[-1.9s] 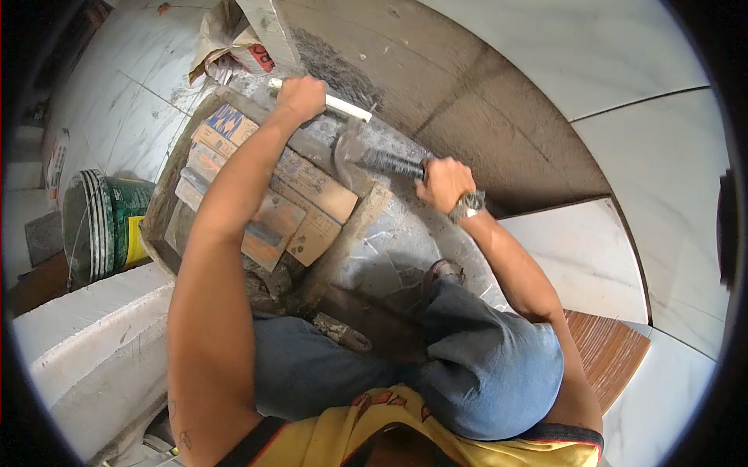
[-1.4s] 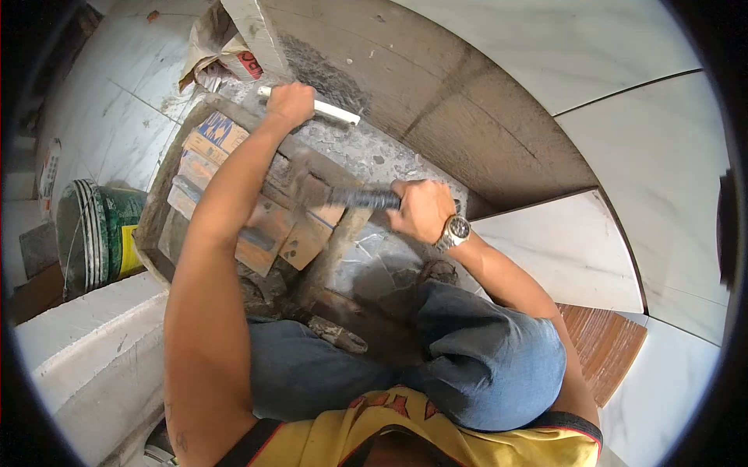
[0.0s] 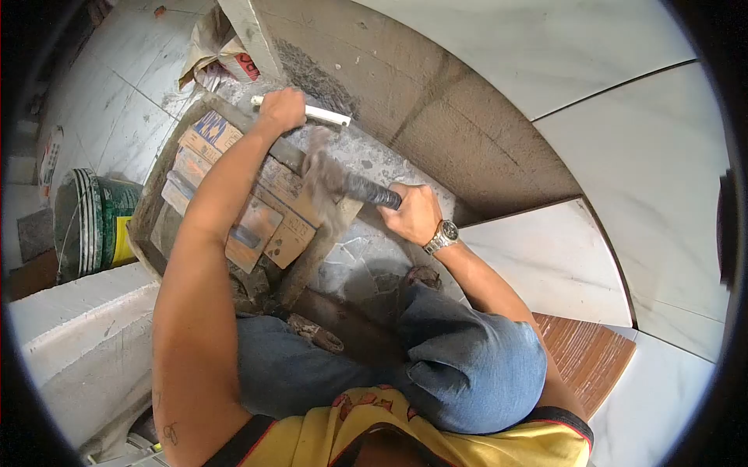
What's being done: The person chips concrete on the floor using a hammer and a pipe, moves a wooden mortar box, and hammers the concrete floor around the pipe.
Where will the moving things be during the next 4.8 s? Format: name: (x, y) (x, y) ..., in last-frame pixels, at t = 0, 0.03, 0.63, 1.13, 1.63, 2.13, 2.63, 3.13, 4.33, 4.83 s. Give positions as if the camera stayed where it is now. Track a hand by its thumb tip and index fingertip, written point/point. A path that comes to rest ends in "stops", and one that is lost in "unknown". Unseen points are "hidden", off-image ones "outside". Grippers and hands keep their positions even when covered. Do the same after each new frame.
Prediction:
claw hammer with black grip: (353, 187) (349, 193) (355, 189) (352, 155) (340, 167) (342, 162) (328, 163) (362, 139) (359, 143) (352, 156)
right hand: (384, 207)/(390, 198) (381, 209)/(386, 199) (386, 210)/(394, 208) (386, 181)/(392, 175) (382, 188)/(386, 181) (375, 193)/(385, 188) (365, 192)/(379, 187) (386, 176)/(392, 173) stops

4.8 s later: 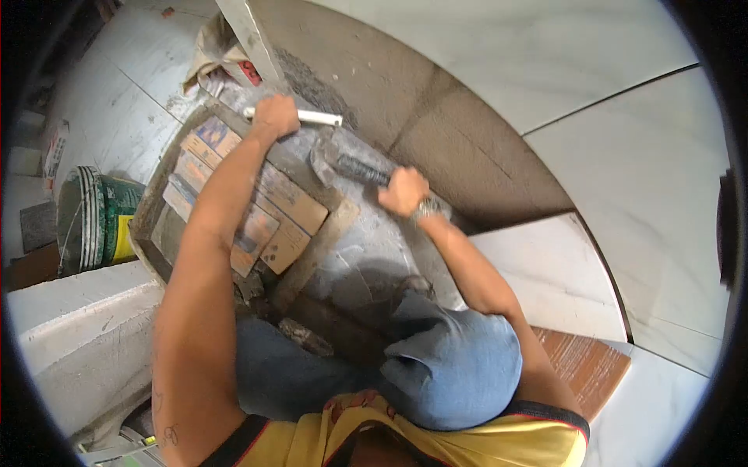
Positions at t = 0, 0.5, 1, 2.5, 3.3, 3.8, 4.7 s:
claw hammer with black grip: (348, 166) (339, 169) (338, 172) (315, 215) (325, 219) (339, 240) (348, 172)
right hand: (379, 189)/(387, 186) (374, 196)/(383, 193) (371, 198)/(376, 194) (364, 216)/(366, 205) (366, 219)/(372, 207) (369, 218)/(370, 203) (377, 193)/(389, 192)

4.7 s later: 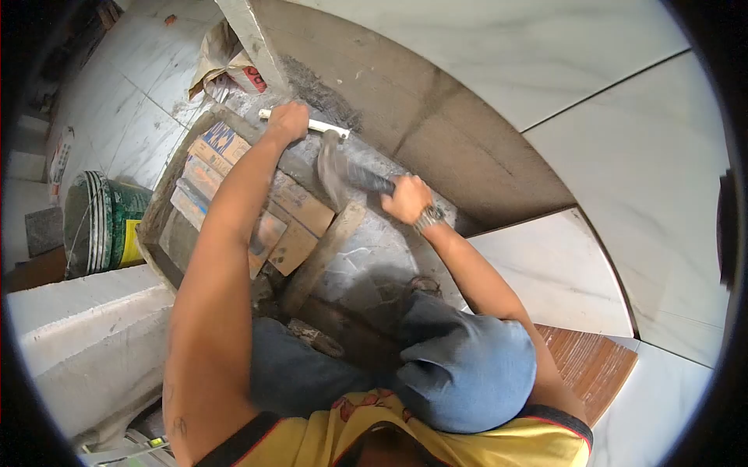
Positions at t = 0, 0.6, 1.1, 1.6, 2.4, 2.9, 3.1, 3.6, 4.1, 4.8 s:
claw hammer with black grip: (354, 175) (352, 179) (407, 216) (392, 250) (383, 259) stops
short white pipe: (305, 123) (305, 124) (265, 114) (187, 372) (251, 377) (214, 352) (212, 341) (148, 281) (163, 192) (184, 165)
wooden mortar box: (245, 219) (245, 219) (245, 219) (245, 219) (257, 217) (242, 196) (237, 194) (221, 197) stops
orange plastering float with blue handle: (252, 235) (252, 235) (252, 235) (252, 235) (203, 230) (179, 210) (172, 211) (193, 191) (246, 117) (299, 122)
printed cardboard piece: (277, 196) (277, 196) (277, 196) (277, 196) (270, 175) (252, 154) (244, 153) (226, 164) (226, 164) (233, 162)
left hand: (299, 123)/(298, 121) (297, 126)/(297, 122) (260, 119)/(258, 116) (191, 364)/(197, 362) (252, 363)/(245, 356) (220, 336)/(202, 330) (217, 337)/(208, 332) (157, 262)/(153, 249) (169, 184)/(173, 185) (190, 155)/(194, 159)
right hand: (383, 195)/(394, 193) (381, 199)/(390, 191) (414, 253)/(418, 249) (407, 272)/(416, 267) (357, 229)/(362, 201) (324, 206)/(333, 175) (330, 182)/(335, 156) (198, 209)/(217, 190) (266, 114)/(272, 130) (333, 123)/(337, 138)

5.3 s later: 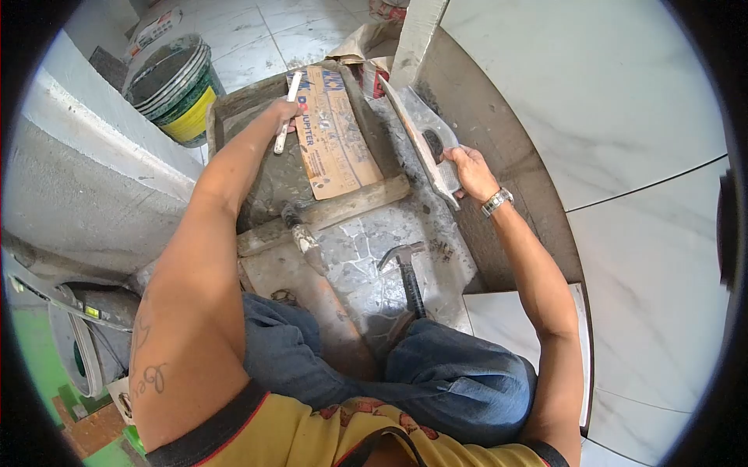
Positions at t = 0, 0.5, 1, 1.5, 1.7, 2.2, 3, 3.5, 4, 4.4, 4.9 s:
short white pipe: (288, 112) (288, 115) (274, 88) (355, 58) (347, 63) (278, 92) (309, 96) (299, 127) (296, 138) (255, 106) (363, 62)
orange plastering float with blue handle: (422, 139) (415, 146) (428, 145) (438, 118) (438, 122) (414, 125) (378, 124) (386, 135) (381, 139) (362, 156) (314, 152)
printed cardboard piece: (331, 132) (331, 133) (324, 90) (384, 109) (378, 111) (320, 127) (339, 129) stops
left hand: (301, 112)/(303, 107) (301, 114)/(303, 103) (286, 88)/(288, 83) (365, 60)/(360, 62) (355, 64)/(349, 62) (291, 87)/(291, 90) (321, 88)/(312, 95) (303, 144)/(302, 141) (298, 151)/(293, 143) (272, 105)/(264, 107) (381, 66)/(372, 72)
right hand: (449, 151)/(443, 164) (444, 158)/(440, 169) (458, 162)/(452, 174) (475, 142)/(466, 156) (475, 145)/(466, 158) (448, 142)/(440, 154) (411, 135)/(408, 149) (421, 148)/(418, 160) (417, 150)/(413, 163) (397, 164)/(397, 171) (308, 154)/(325, 157)

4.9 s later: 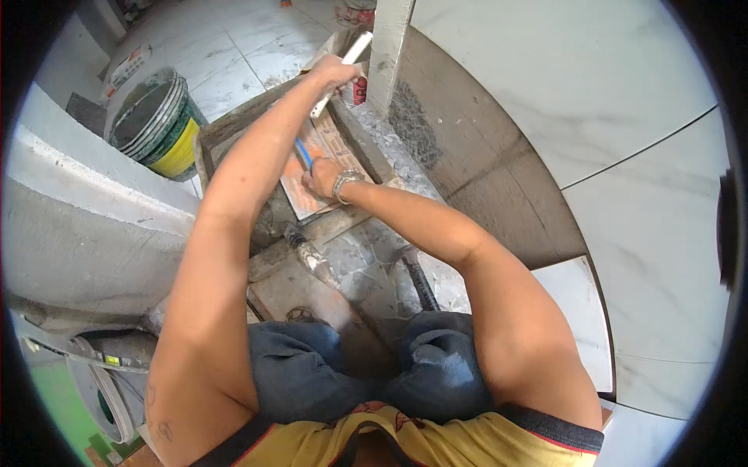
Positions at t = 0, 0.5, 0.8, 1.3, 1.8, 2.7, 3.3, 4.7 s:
short white pipe: (340, 72) (268, 197) (264, 261) (254, 263) (245, 266) (214, 143) (201, 112) (220, 293)
wooden mortar box: (298, 169) (293, 172) (291, 171) (291, 167) (292, 173) (282, 177) (283, 186) (285, 172)
stacked green buckets with yellow label: (158, 124) (158, 124) (158, 124) (158, 124) (158, 124) (158, 124) (153, 123) (147, 145)
left hand: (359, 74)/(351, 81) (286, 214)/(275, 202) (268, 280)/(257, 252) (265, 272)/(255, 251) (258, 275)/(246, 261) (218, 148)/(217, 134) (200, 105)/(193, 106) (232, 286)/(229, 289)
right hand: (301, 171)/(317, 172) (396, 207)/(400, 181) (385, 207)/(398, 185) (386, 207)/(402, 189) (386, 214)/(403, 198) (386, 216)/(396, 193) (390, 210)/(398, 193) (386, 206)/(392, 191)

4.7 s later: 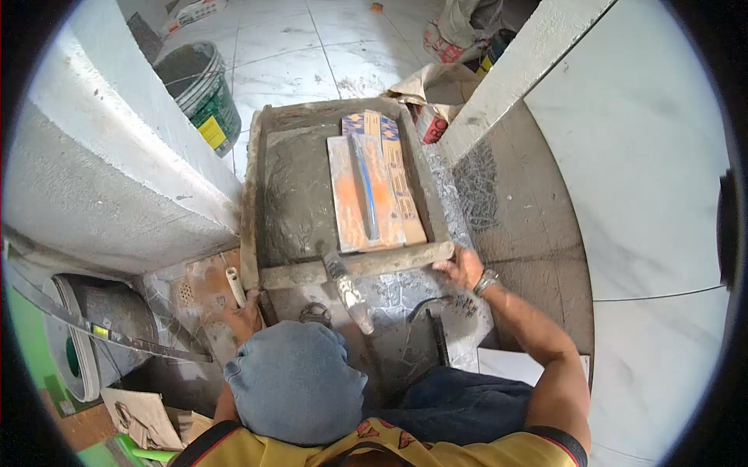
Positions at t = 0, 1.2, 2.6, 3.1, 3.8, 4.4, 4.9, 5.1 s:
claw hammer with black grip: (437, 327) (437, 327) (437, 327) (439, 323) (436, 325) (492, 324) (486, 299) (495, 293)
short white pipe: (238, 292) (249, 209) (346, 201) (409, 171) (435, 227) (456, 242) (449, 219) (446, 224)
wooden mortar box: (342, 190) (341, 134) (339, 108) stops
orange plastering float with blue handle: (365, 193) (363, 125) (354, 93) stops
printed cardboard piece: (395, 177) (391, 121) (382, 97) stops
left hand: (253, 290)/(249, 291) (269, 206)/(266, 206) (357, 216)/(355, 204) (423, 169)/(416, 176) (436, 218)/(438, 227) (458, 240)/(453, 242) (453, 217)/(447, 219) (453, 217)/(450, 224)
right hand: (436, 262)/(443, 247) (419, 182)/(438, 154) (434, 308)/(440, 301) (438, 346)/(453, 338) (438, 350)/(443, 346) (508, 350)/(523, 337) (502, 324)/(516, 314) (509, 319)/(521, 311)

